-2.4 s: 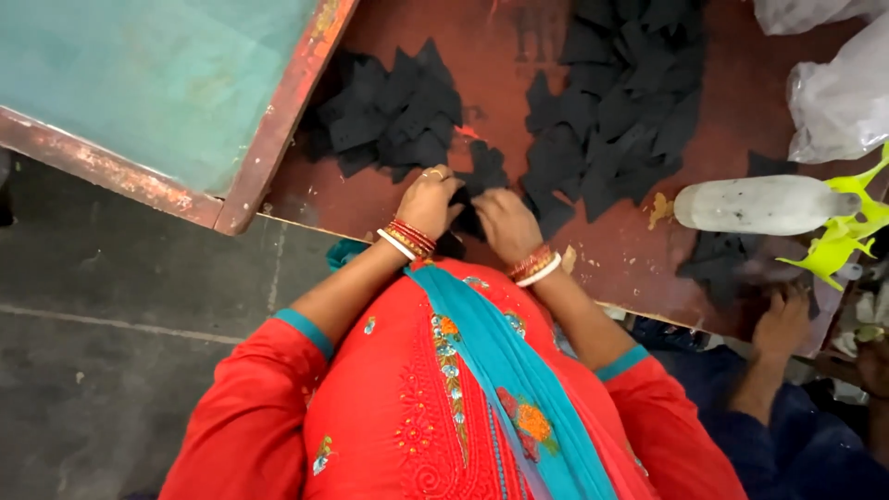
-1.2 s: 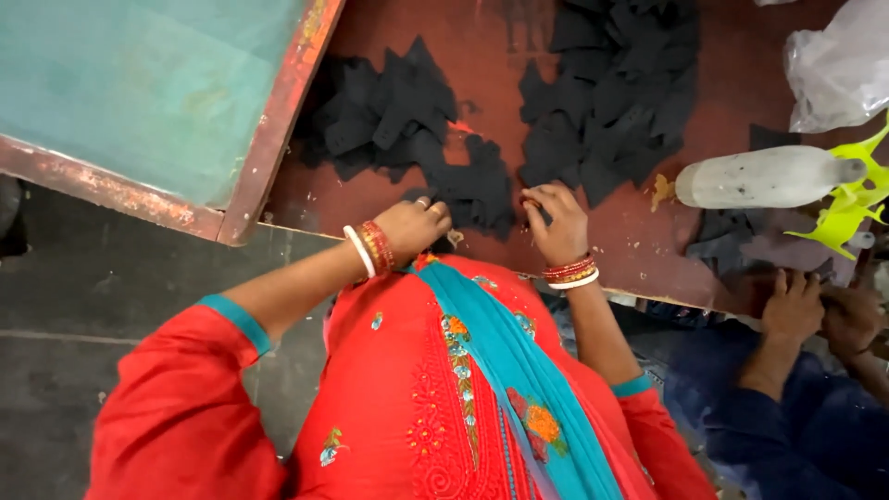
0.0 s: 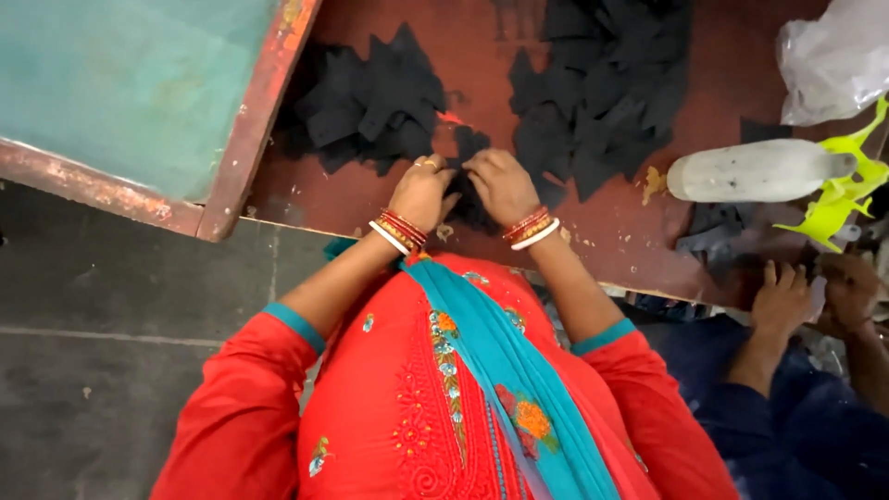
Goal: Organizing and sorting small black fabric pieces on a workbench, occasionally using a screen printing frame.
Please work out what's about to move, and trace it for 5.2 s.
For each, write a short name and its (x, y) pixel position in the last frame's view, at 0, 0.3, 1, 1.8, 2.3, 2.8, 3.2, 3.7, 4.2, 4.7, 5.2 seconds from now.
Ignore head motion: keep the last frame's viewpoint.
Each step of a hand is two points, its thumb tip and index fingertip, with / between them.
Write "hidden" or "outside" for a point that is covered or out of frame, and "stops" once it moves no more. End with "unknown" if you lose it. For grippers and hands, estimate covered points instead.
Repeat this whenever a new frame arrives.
left hand: (457, 197)/(455, 175) (455, 198)/(452, 174) (461, 205)/(457, 188) (467, 194)/(466, 175) (463, 191)/(459, 181) (463, 188)/(461, 172) (462, 181)/(458, 155) (468, 186)/(468, 161) (464, 193)/(461, 170) (460, 187)/(457, 162) (454, 201)/(450, 182)
right hand: (473, 178)/(469, 168) (482, 209)/(474, 199) (476, 189)/(472, 176) (485, 178)/(483, 166) (494, 187)/(490, 178) (522, 191)/(520, 182) (506, 183)/(506, 170) (492, 191)/(489, 182) (486, 179)/(484, 170) (502, 200)/(499, 192) (469, 180)/(467, 172)

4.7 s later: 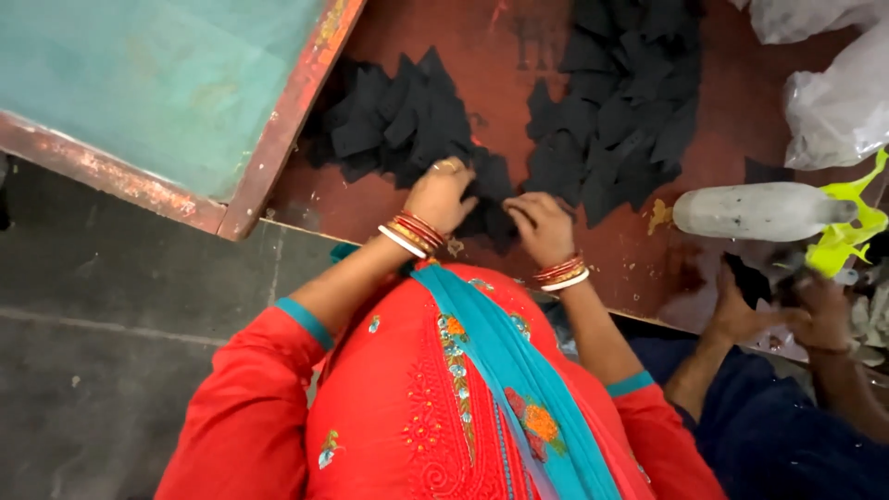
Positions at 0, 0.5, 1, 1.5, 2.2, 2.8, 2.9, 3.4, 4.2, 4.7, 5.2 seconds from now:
small stack of black fabric pieces: (490, 197) (474, 200) (481, 203) (477, 188) (488, 203) (503, 215) (500, 210) (495, 198) (491, 206) (494, 222) (493, 213)
left hand: (470, 196)/(468, 171) (463, 210)/(460, 190) (459, 186)/(445, 157) (467, 206)/(458, 192) (477, 233)/(477, 210) (484, 231)/(486, 211) (477, 221)/(475, 192) (483, 239)/(479, 224) (491, 187)/(505, 189) (474, 233)/(472, 219) (473, 228)/(473, 213)
right hand: (510, 211)/(507, 203) (479, 190)/(477, 182) (513, 207)/(509, 198) (486, 201)/(482, 191) (507, 216)/(504, 208) (518, 245)/(515, 236) (526, 240)/(525, 231) (510, 228)/(508, 220) (542, 230)/(542, 221) (518, 231)/(518, 222) (499, 243)/(494, 234)

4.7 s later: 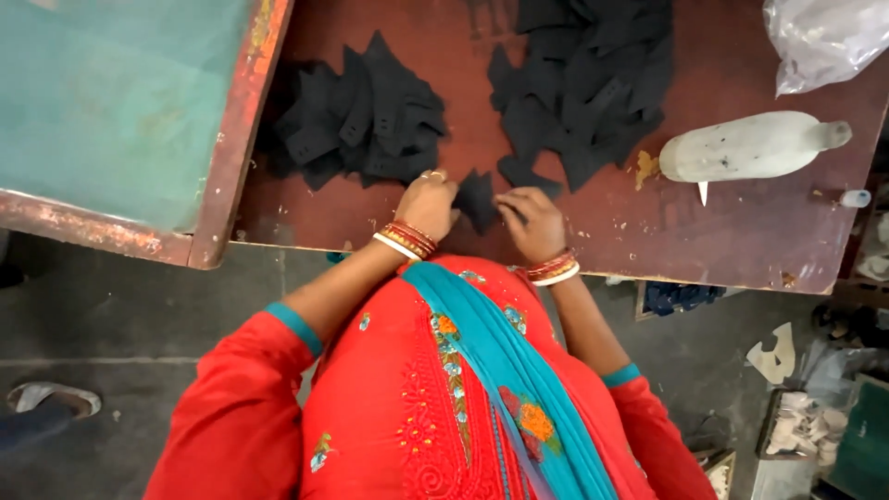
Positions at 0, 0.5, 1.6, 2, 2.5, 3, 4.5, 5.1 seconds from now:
small stack of black fabric pieces: (526, 175) (526, 175) (536, 188) (546, 208) (546, 199) (530, 205) (520, 185) hidden
left hand: (457, 212)/(453, 198) (454, 208)/(452, 192) (457, 187)/(453, 144) (508, 211)/(511, 194) (505, 205)/(510, 188) (493, 215)/(493, 195) (478, 200)/(471, 179) (522, 200)/(516, 189)
right hand: (500, 206)/(498, 197) (482, 221)/(476, 212) (551, 206)/(550, 197) (548, 218)/(550, 210) (533, 222)/(530, 212) (525, 214)/(526, 205) (542, 235)/(543, 226) (576, 230)/(580, 220)

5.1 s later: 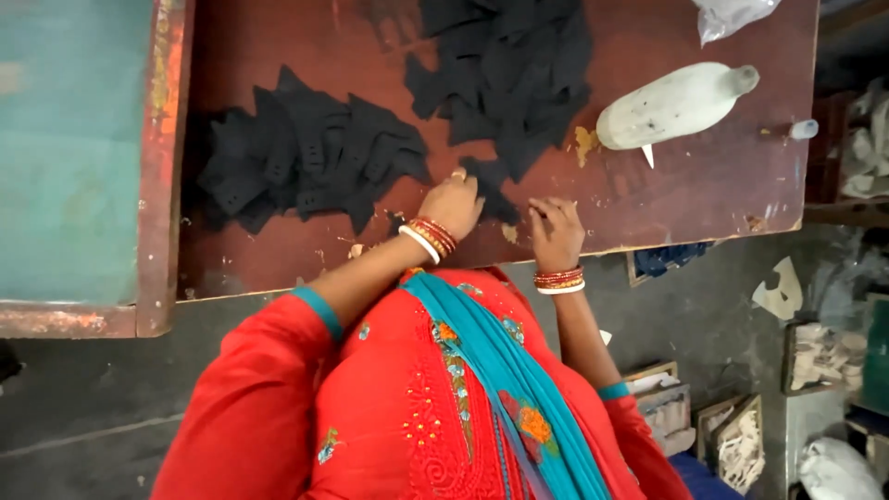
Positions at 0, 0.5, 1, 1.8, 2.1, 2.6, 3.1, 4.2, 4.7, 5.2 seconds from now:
small stack of black fabric pieces: (489, 187) (479, 198) (477, 187) (489, 201) (484, 198) (479, 202) (480, 195) (431, 165) hidden hidden
left hand: (477, 195)/(469, 185) (455, 218)/(458, 190) (448, 212)/(450, 193) (474, 225)/(469, 205) (466, 224)/(465, 206) (453, 217)/(444, 199) (478, 223)/(460, 195) (423, 199)/(413, 175) (377, 167)/(347, 140) (359, 189)/(334, 157)
right hand: (534, 212)/(534, 202) (508, 213)/(508, 204) (474, 216)/(466, 206) (517, 220)/(516, 212) (493, 212)/(490, 204) (512, 221)/(510, 212) (501, 201)/(499, 196) (448, 169)/(453, 131) (405, 116)/(414, 91) (381, 128)/(397, 101)

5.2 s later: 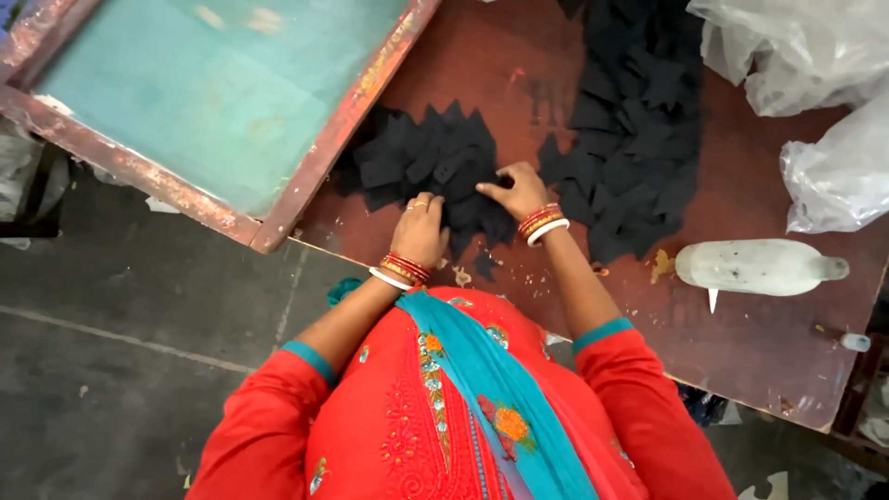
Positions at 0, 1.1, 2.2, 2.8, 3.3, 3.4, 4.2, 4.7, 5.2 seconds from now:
thick bundle of black fabric pieces: (465, 167) (458, 162) (509, 146) (531, 153) (537, 129) (530, 146) (530, 156) (506, 217) (489, 216)
left hand: (445, 230)/(439, 197) (459, 235)/(458, 210) (492, 169)/(494, 88) (512, 156)/(534, 112) (511, 147)/(524, 106) (507, 158)/(518, 111) (512, 167)/(530, 134) (492, 236)/(496, 200) (468, 253)/(469, 207)
right hand: (481, 188)/(501, 172) (464, 153)/(476, 127) (516, 162)/(528, 137) (523, 162)/(544, 115) (530, 157)/(555, 109) (529, 163)/(551, 113) (522, 178)/(553, 122) (512, 232)/(515, 196) (493, 176)/(508, 182)

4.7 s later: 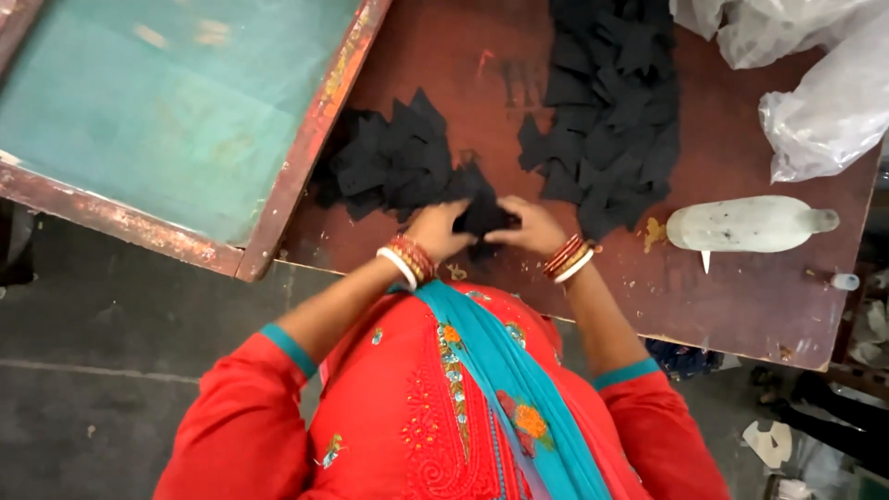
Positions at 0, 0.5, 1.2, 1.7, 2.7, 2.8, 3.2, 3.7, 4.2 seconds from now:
thick bundle of black fabric pieces: (485, 218) (468, 219) (480, 230) (480, 229) (478, 225) (478, 226) (496, 230) (501, 231) (499, 219)
left hand: (473, 238)/(473, 202) (451, 258)/(447, 212) (461, 256)/(468, 201) (457, 247)/(465, 199) (467, 248)/(473, 200) (469, 249)/(473, 198) (480, 250)/(488, 210) (482, 245)/(492, 194) (480, 235)/(486, 180)
right hand: (492, 232)/(491, 196) (468, 179)/(484, 183) (476, 256)/(484, 197) (479, 252)/(506, 186) (463, 249)/(510, 199) (471, 247)/(514, 200) (488, 252)/(525, 203) (492, 253)/(525, 193) (497, 238)/(515, 185)

